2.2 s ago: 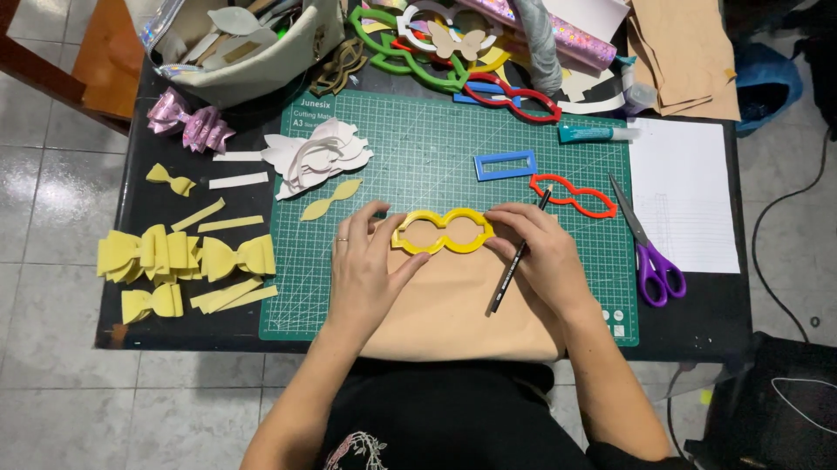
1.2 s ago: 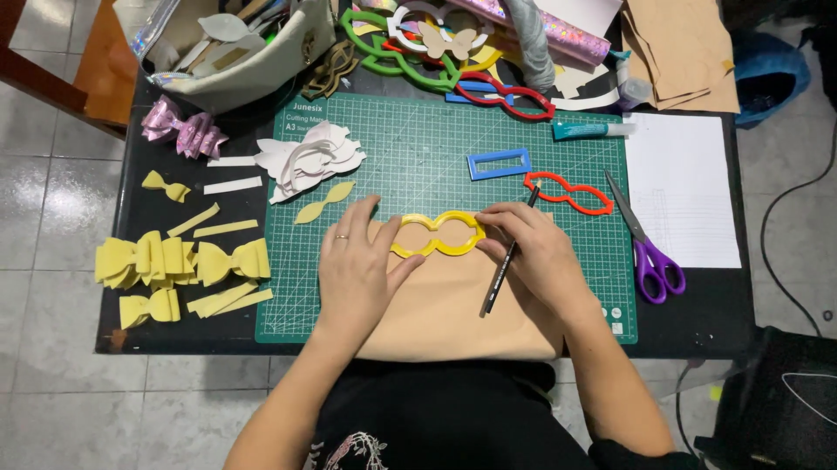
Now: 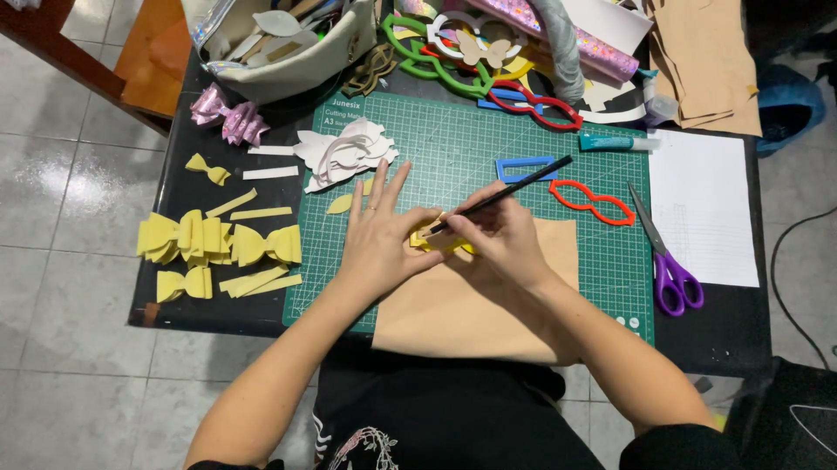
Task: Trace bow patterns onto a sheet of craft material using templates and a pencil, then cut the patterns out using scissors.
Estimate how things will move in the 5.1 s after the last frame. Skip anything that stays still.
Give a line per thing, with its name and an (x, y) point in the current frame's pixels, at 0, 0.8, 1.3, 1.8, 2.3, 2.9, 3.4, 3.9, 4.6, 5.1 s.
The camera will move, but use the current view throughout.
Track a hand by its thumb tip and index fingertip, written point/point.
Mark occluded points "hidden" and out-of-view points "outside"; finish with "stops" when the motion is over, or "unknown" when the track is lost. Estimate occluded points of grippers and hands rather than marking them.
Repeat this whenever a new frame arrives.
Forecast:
yellow bow template: (445, 238) (430, 237) (433, 233) (457, 232) (456, 232) (436, 232) (440, 228) (456, 230) stops
black pencil: (498, 196) (494, 226) (495, 214) (505, 174) (519, 171) (497, 204) (502, 228) (525, 235) (550, 231) (557, 241)
right hand: (447, 223)/(460, 208) (436, 228)/(452, 225) (444, 225)/(460, 223) (462, 214)/(473, 206) (475, 210)/(485, 205) (443, 220)/(459, 215) (453, 218)/(468, 218) (475, 224)/(489, 228) (504, 216)/(517, 222) (514, 223)/(526, 229)

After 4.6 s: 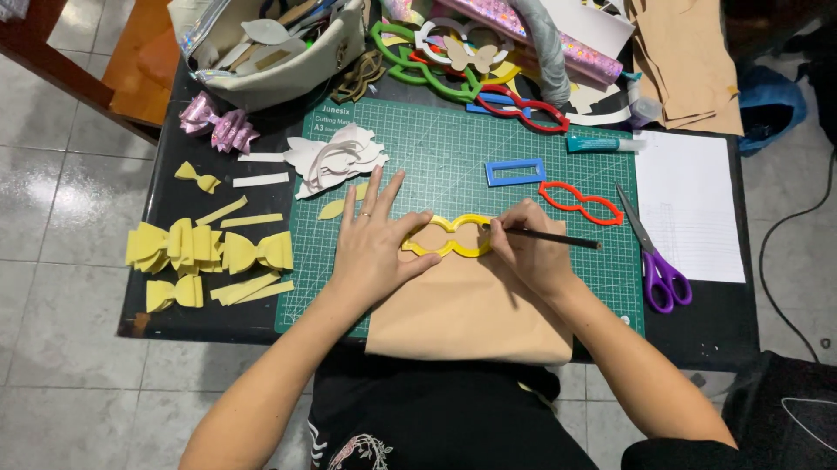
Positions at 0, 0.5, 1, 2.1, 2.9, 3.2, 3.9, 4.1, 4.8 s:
yellow bow template: (451, 236) (451, 235) (450, 237) (449, 236) (449, 239) (460, 228) (572, 264) (529, 267) (527, 269)
black pencil: (539, 235) (546, 245) (542, 233) (532, 179) (517, 248) (534, 245) (627, 325) (599, 307) (598, 296)
left hand: (440, 261)/(430, 218) (440, 260)/(430, 218) (440, 261)/(430, 217) (438, 263)/(427, 220) (437, 274)/(437, 263) (451, 326)/(452, 300) (449, 320)/(454, 297) (468, 304)/(460, 278) (499, 288)/(492, 251)
right hand: (494, 221)/(507, 226) (504, 228)/(516, 233) (492, 229)/(506, 228) (493, 220)/(503, 212) (487, 252)/(490, 221) (503, 240)/(514, 213) (607, 296)/(621, 274) (573, 289)/(581, 263) (569, 282)/(570, 260)

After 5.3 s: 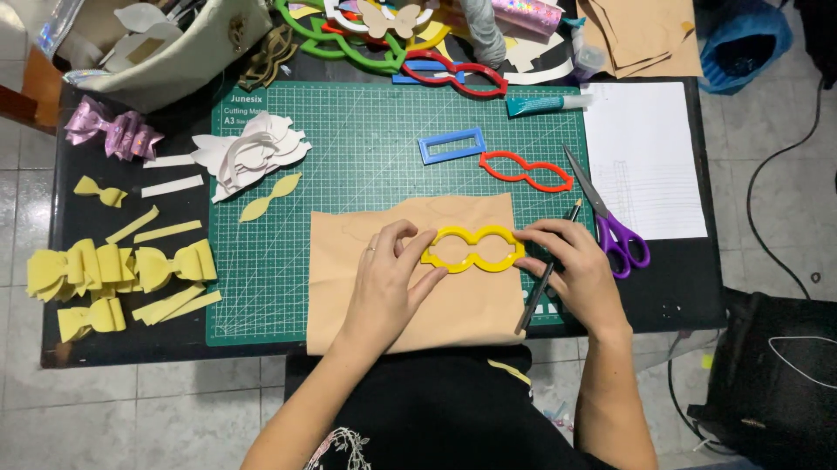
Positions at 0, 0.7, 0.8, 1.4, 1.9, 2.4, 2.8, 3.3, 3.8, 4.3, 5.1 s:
black pencil: (549, 268) (549, 266) (549, 266) (547, 265) (617, 274) (513, 252) (511, 258) (508, 256) (522, 235) (529, 196) (524, 237)
left hand: (446, 271)/(433, 235) (446, 271)/(434, 237) (446, 271)/(434, 237) (454, 274)/(449, 231) stops
right hand: (519, 257)/(519, 234) (518, 258)/(519, 235) (518, 258)/(519, 235) (518, 259)/(518, 239) (609, 254)/(555, 221) (458, 244)/(479, 246) (455, 246)/(475, 249) (449, 248)/(468, 248) (462, 247)/(482, 246) (479, 229)/(492, 222) (463, 239)/(482, 239)

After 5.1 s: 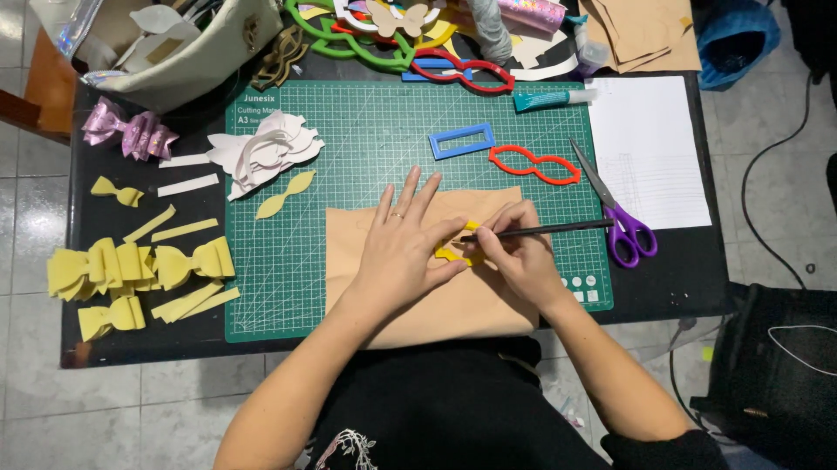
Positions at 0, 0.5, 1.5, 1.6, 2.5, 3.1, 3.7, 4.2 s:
black pencil: (538, 230) (532, 235) (575, 237) (574, 234) (583, 239) (597, 255) (579, 252) (585, 211)
right hand: (478, 233)/(497, 233) (476, 233)/(496, 230) (516, 228)/(532, 234) (516, 224)/(535, 231) (530, 222)/(549, 229) (549, 230)/(563, 242) (522, 240)/(541, 244) (533, 232)/(548, 228)

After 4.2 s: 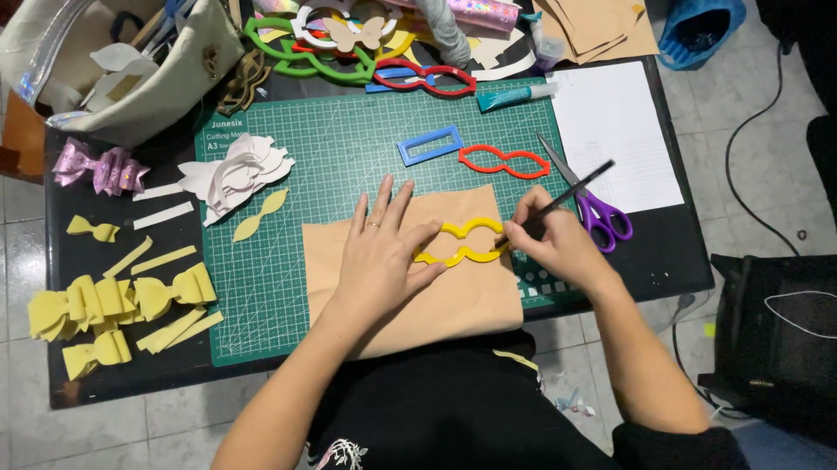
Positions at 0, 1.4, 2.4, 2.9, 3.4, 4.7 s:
yellow bow template: (462, 243) (457, 248) (307, 117) stops
black pencil: (555, 204) (529, 259) (509, 161) (554, 187) (389, 157) (581, 303)
small bright red bow template: (504, 162) (504, 162) (504, 162) (508, 166) (342, 111) (304, 103)
blue rectangular template: (430, 145) (430, 145) (430, 145) (430, 145) (430, 145) (573, 238)
left hand: (443, 270)/(439, 226) (421, 318)/(412, 307) (395, 331)/(388, 310) (396, 329)/(389, 308) (396, 335)/(388, 311) (397, 334)/(372, 289)
right hand: (507, 229)/(521, 224) (501, 259)/(500, 225) (486, 146)/(485, 123) (525, 187)/(528, 150) (373, 123)/(366, 96) (574, 260)/(575, 233)

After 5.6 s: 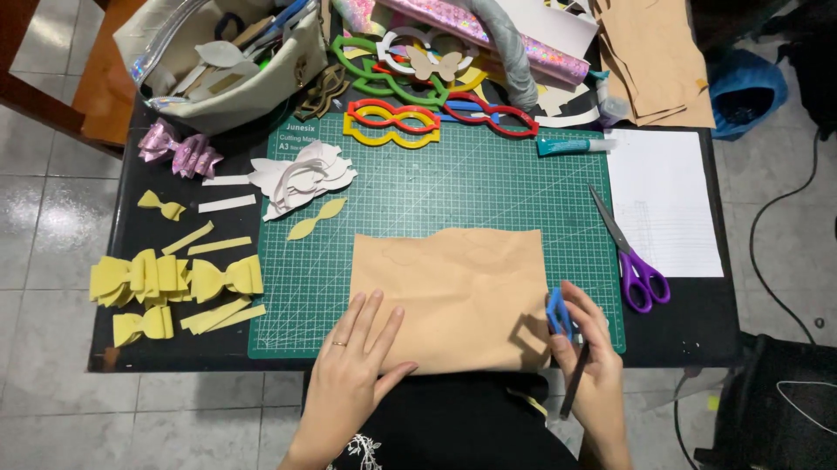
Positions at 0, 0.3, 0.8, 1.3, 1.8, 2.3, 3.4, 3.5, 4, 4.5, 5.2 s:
black pencil: (575, 376) (585, 376) (563, 353) (584, 310) (481, 316) (455, 313) stops
blue rectangular template: (558, 315) (566, 313) (541, 313) (553, 274) (427, 284) (406, 275) (389, 257) stops
beige craft sheet: (450, 302) (450, 302) (450, 302) (475, 296) (485, 301) (479, 301) stops
left hand: (416, 364)/(401, 309) (416, 363)/(399, 309) (419, 364)/(403, 312) (440, 354)/(422, 302) (423, 334)/(404, 306) (420, 320)/(400, 237) (400, 298)/(384, 224) stops
right hand: (555, 335)/(556, 304) (561, 337)/(560, 302) (535, 329)/(547, 297) (549, 288)/(566, 253) (441, 324)/(438, 281) (416, 308)/(408, 287) stops

